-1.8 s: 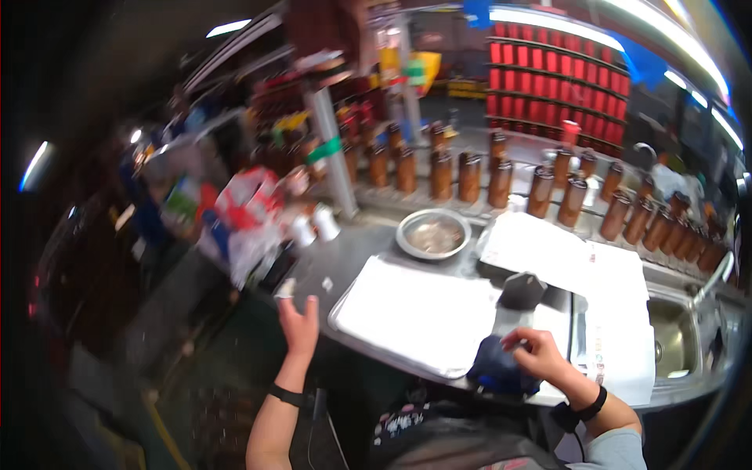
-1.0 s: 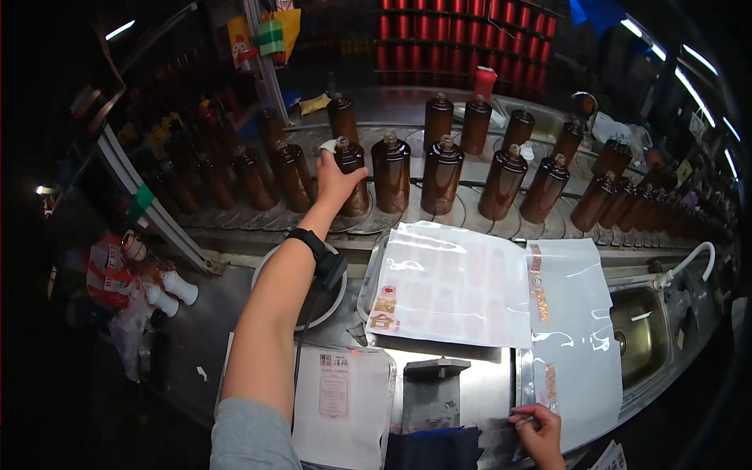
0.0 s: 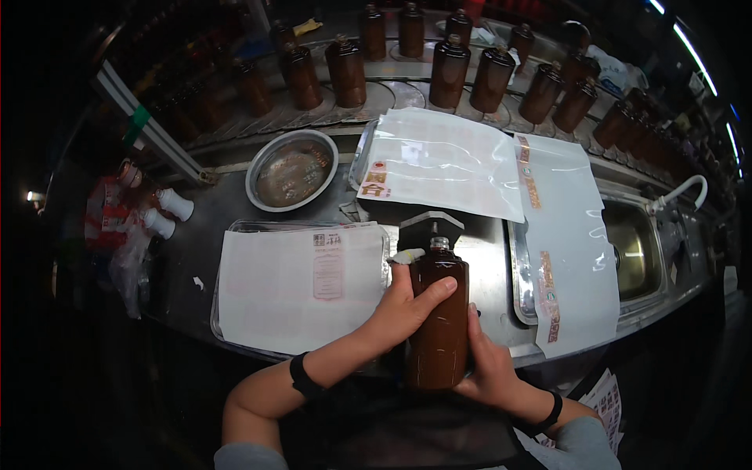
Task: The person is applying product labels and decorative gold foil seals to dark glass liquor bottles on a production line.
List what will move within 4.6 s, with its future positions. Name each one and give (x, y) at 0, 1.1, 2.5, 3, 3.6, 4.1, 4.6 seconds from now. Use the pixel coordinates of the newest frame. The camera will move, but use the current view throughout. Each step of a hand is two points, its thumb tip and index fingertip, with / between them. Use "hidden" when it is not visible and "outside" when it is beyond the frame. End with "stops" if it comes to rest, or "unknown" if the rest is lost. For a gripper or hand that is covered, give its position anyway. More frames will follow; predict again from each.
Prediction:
brown glass bottle: (438, 317) (422, 275) (439, 257) stops
stack of pink label sheets: (593, 417) (593, 417) (621, 443) (623, 444) (601, 456) (587, 451) (611, 437)
left hand: (451, 279)/(427, 259) (496, 284)/(478, 263) (603, 326)/(585, 286) (642, 362)/(651, 305) (585, 447)/(602, 416) (557, 463)/(582, 431) (623, 414)/(634, 390)
right hand: (439, 376)/(476, 304) (554, 314)/(562, 296) (580, 439)/(588, 434) (598, 453)/(601, 453) (564, 467)/(568, 469) (536, 467)/(552, 461) (586, 409)/(587, 409)

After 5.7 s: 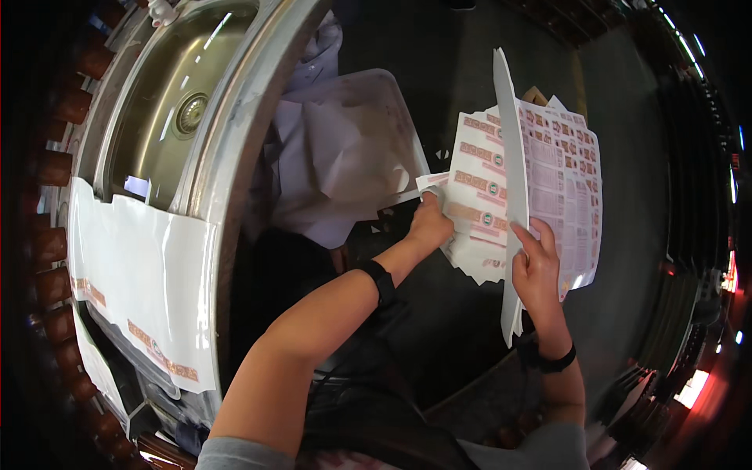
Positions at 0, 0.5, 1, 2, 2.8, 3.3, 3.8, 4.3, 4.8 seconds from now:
stack of gold strip decal sheets: (479, 194) (479, 184) (472, 171) (476, 182) (342, 265) (137, 426) (244, 277) (375, 249) (388, 249)
stack of pink label sheets: (550, 194) (558, 186) (568, 182) (615, 218) (602, 274) (576, 280) (629, 406) stops
left hand: (445, 219)/(431, 201) (463, 203)/(444, 187) (514, 191)/(499, 183) (519, 267)/(512, 256) outside unknown
right hand: (524, 253)/(514, 224) (539, 252)/(531, 221) (533, 253)/(540, 207) (547, 265)/(567, 216) (511, 293)/(528, 240) (454, 293)/(467, 254) (593, 382)/(574, 352) (585, 398)/(565, 375) (549, 442)/(560, 387)

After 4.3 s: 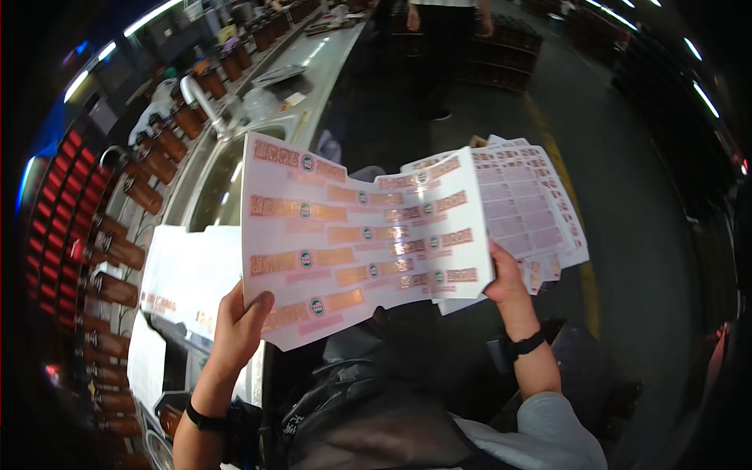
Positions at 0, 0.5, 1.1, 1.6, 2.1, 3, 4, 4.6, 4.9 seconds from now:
stack of gold strip decal sheets: (364, 241) (372, 239) (376, 245) (391, 237) (363, 232) (233, 159) (249, 187) (249, 205) (252, 203)
left hand: (266, 298)/(273, 279) (325, 296)/(327, 287) (327, 296)/(329, 289) (317, 321)/(311, 321) (264, 336)/(254, 341) (186, 200)/(182, 194) (121, 293)/(114, 284) unknown
right hand: (484, 238)/(463, 234) (449, 251)/(449, 230) (419, 253)/(436, 230) (380, 260)/(403, 239) (356, 252)/(375, 226) (195, 163)/(191, 169) (228, 196)/(232, 185) (226, 225)/(231, 218) (231, 223)/(235, 218)

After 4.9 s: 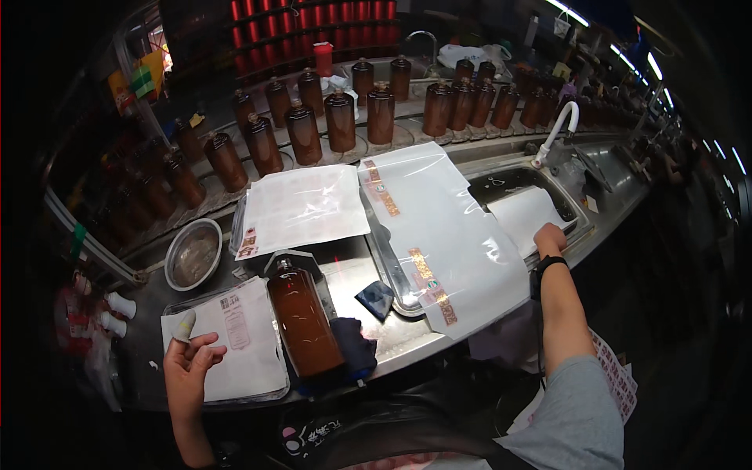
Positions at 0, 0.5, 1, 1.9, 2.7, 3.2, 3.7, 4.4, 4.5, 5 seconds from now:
brown glass bottle: (341, 122) (341, 122) (341, 122) (341, 122) (341, 122) (184, 180) (187, 175) (136, 274) stops
small blue squeegee: (375, 300) (375, 300) (375, 300) (375, 300) (372, 307) (411, 295) (403, 300) (387, 327) (392, 321) (342, 208)
stack of gold strip decal sheets: (524, 219) (526, 216) (520, 216) (501, 218) (509, 210) stops
left hand: (206, 345)/(192, 313) (230, 357)/(215, 328) (215, 341)/(206, 316) (224, 306)/(220, 291) (190, 290)/(192, 288) (179, 175)/(155, 172) (188, 162)/(161, 159) (135, 261)/(112, 262) (135, 263)/(114, 264) (161, 256)/(144, 238)
right hand: (544, 235)/(546, 234) (546, 237)/(547, 236) (541, 240)/(542, 237) (514, 248)/(517, 240) (338, 315)/(333, 289) (358, 278)/(356, 262) (346, 272)/(346, 265) (316, 297)/(318, 299) (313, 289)/(318, 296) (291, 183)/(288, 173)

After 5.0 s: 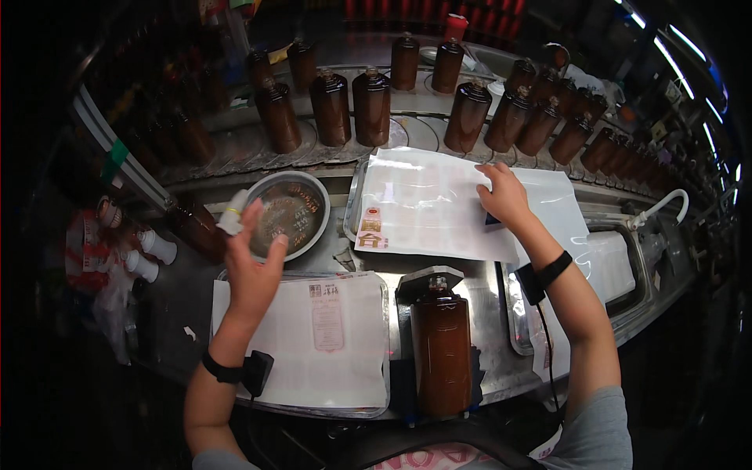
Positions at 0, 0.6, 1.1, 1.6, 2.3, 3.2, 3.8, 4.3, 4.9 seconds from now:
small blue squeegee: (492, 219) (513, 199) (516, 197) (494, 187) (528, 238) (652, 299) (615, 414) (560, 383) hidden
stack of pink label sheets: (601, 417) (601, 417) (601, 417) (601, 417) (601, 417) (601, 417) (601, 417) (601, 417) (633, 419)
glossy white backing sheet: (432, 206) (439, 204) (444, 206) (436, 202) (445, 201) (547, 205) (624, 363) (570, 384) (564, 374)
gold and red logo decal: (371, 228) (371, 228) (371, 228) (371, 228) (375, 232) (363, 224) (377, 272) (405, 304) (469, 310)
left hand: (276, 239)/(249, 205) (377, 211)/(361, 191) (383, 210)/(370, 178) (381, 209)/(371, 174) (361, 213)/(336, 183) (329, 235)/(315, 223) (408, 290)/(400, 266) (449, 316)/(447, 283) (521, 321)/(521, 304)
right hand: (484, 188)/(480, 172) (501, 175)/(497, 158) (511, 172)/(508, 165) (505, 158)/(503, 155) (531, 191)/(530, 187) (679, 262)/(676, 249) (635, 402)/(635, 401) (581, 373)/(579, 373) (595, 397)/(597, 394)

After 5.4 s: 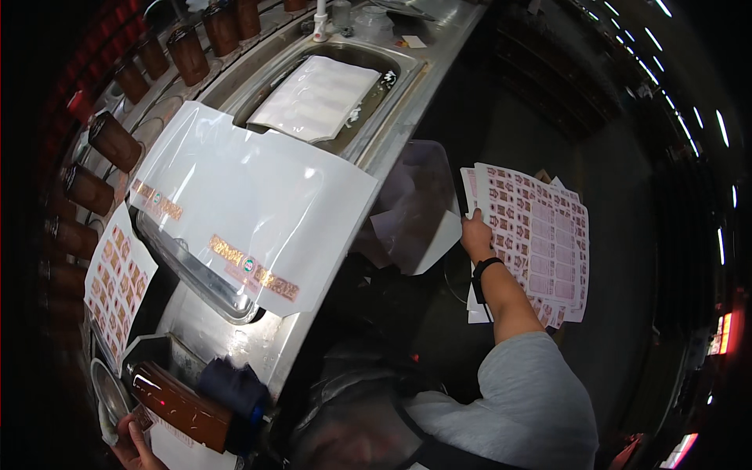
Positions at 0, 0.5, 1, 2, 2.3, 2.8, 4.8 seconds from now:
stack of pink label sheets: (531, 244) (534, 237) (534, 242) (558, 256) stops
gold and red logo decal: (140, 417) (145, 414) (135, 417) outside outside outside outside
left hand: (134, 424)/(108, 404) (135, 418)/(107, 400) (124, 422)/(104, 409) (166, 468)/(128, 452) outside unknown
right hand: (471, 231)/(469, 223) (475, 217)/(472, 207) (473, 224)/(468, 210) (503, 312)/(498, 313) (520, 293)/(513, 293) (519, 283)/(513, 283) (508, 351)/(505, 354)

